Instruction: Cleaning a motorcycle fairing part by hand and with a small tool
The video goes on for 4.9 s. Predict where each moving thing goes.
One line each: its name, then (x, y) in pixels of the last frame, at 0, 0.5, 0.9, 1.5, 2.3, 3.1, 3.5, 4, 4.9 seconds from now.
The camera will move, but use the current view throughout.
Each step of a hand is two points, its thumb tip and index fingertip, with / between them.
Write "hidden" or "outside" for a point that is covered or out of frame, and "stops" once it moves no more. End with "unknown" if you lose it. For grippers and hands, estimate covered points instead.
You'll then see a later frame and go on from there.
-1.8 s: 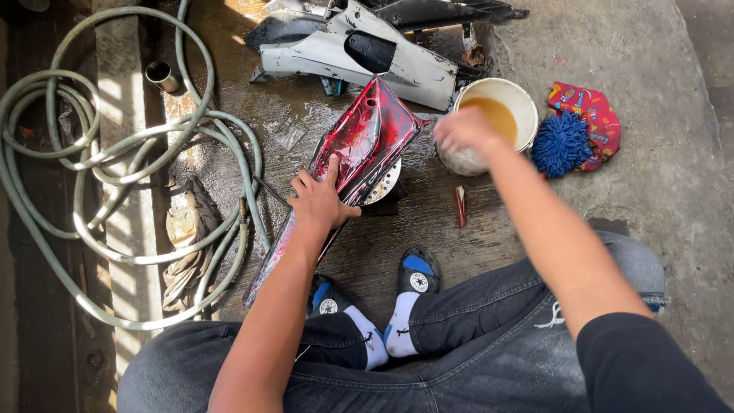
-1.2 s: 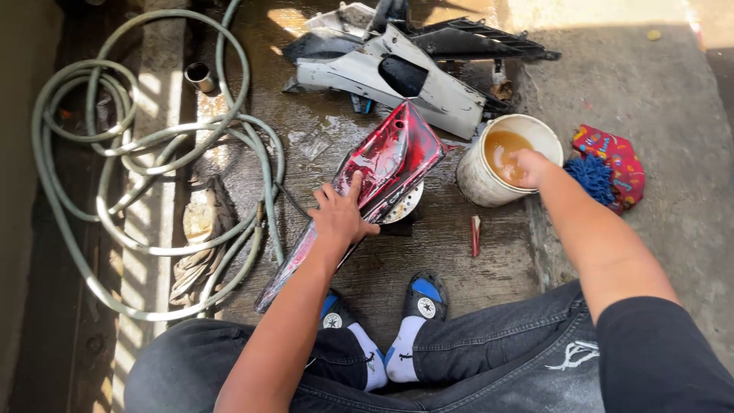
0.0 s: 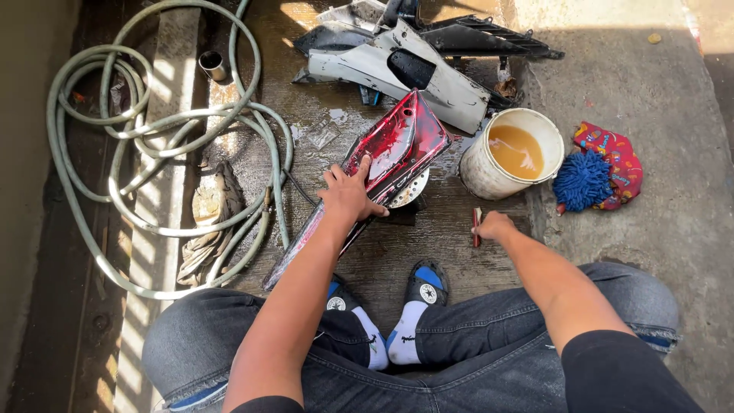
small red scrubbing tool: (477, 226) (457, 188) (425, 169) (412, 167) (405, 167) (383, 193) (388, 188) (408, 169) (392, 188)
right hand: (478, 230)/(488, 229) (467, 195)/(466, 197) (430, 184)/(434, 177) (424, 186)/(404, 162) (418, 194)/(402, 166) (404, 207)/(376, 189) (409, 205)/(380, 185) (420, 191)/(403, 166) (409, 205)/(382, 185)

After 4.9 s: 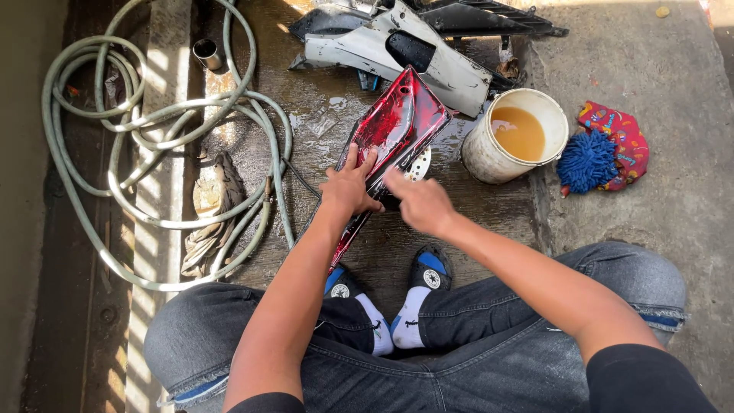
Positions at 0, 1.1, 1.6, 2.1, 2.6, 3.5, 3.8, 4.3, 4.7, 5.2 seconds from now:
small red scrubbing tool: (392, 177) (397, 163) (379, 182) (389, 169) (408, 154) (391, 175) (406, 162) (388, 186) (388, 184) (399, 160)
right hand: (410, 194)/(383, 173) (411, 185)/(391, 161) (398, 201)/(375, 183) (407, 189)/(384, 170) (423, 173)/(401, 153) (411, 193)/(383, 174) (420, 179)/(398, 158) (404, 209)/(382, 184) (405, 206)/(381, 184) (414, 178)/(391, 159)

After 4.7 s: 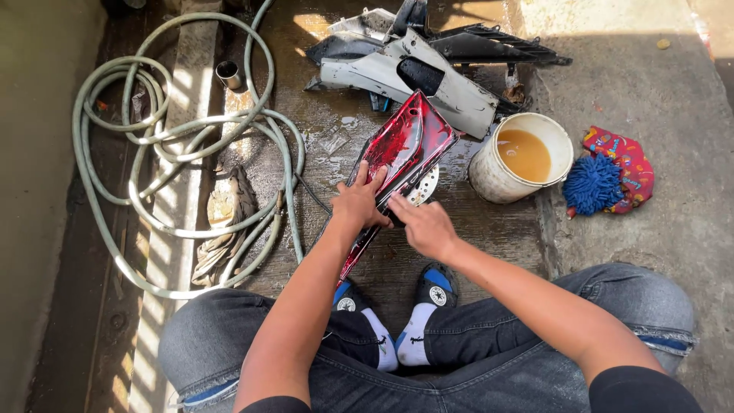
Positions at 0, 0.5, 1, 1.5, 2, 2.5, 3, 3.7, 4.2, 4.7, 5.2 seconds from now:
small red scrubbing tool: (395, 201) (406, 178) (417, 168) (397, 198) (403, 196) (423, 173) (392, 191) (410, 175) (391, 202) (401, 197) (420, 179)
right hand: (411, 222)/(388, 200) (421, 195)/(398, 177) (429, 187)/(409, 167) (414, 213)/(387, 195) (420, 211)/(396, 192) (436, 195)/(418, 172) (406, 210)/(385, 191) (424, 194)/(404, 176) (407, 215)/(384, 201) (416, 213)/(395, 193) (428, 196)/(413, 178)

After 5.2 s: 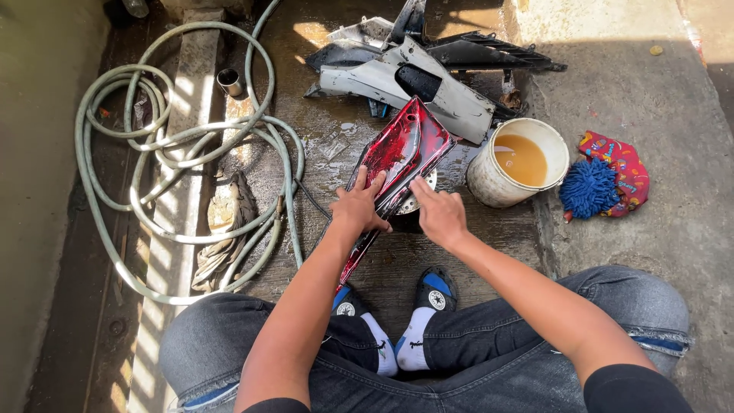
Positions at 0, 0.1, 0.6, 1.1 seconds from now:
small red scrubbing tool: (416, 185) (397, 203) (387, 198) (409, 175)
right hand: (425, 201)/(410, 184) (411, 214)/(390, 201) (402, 206)/(382, 198) (422, 189)/(403, 175)

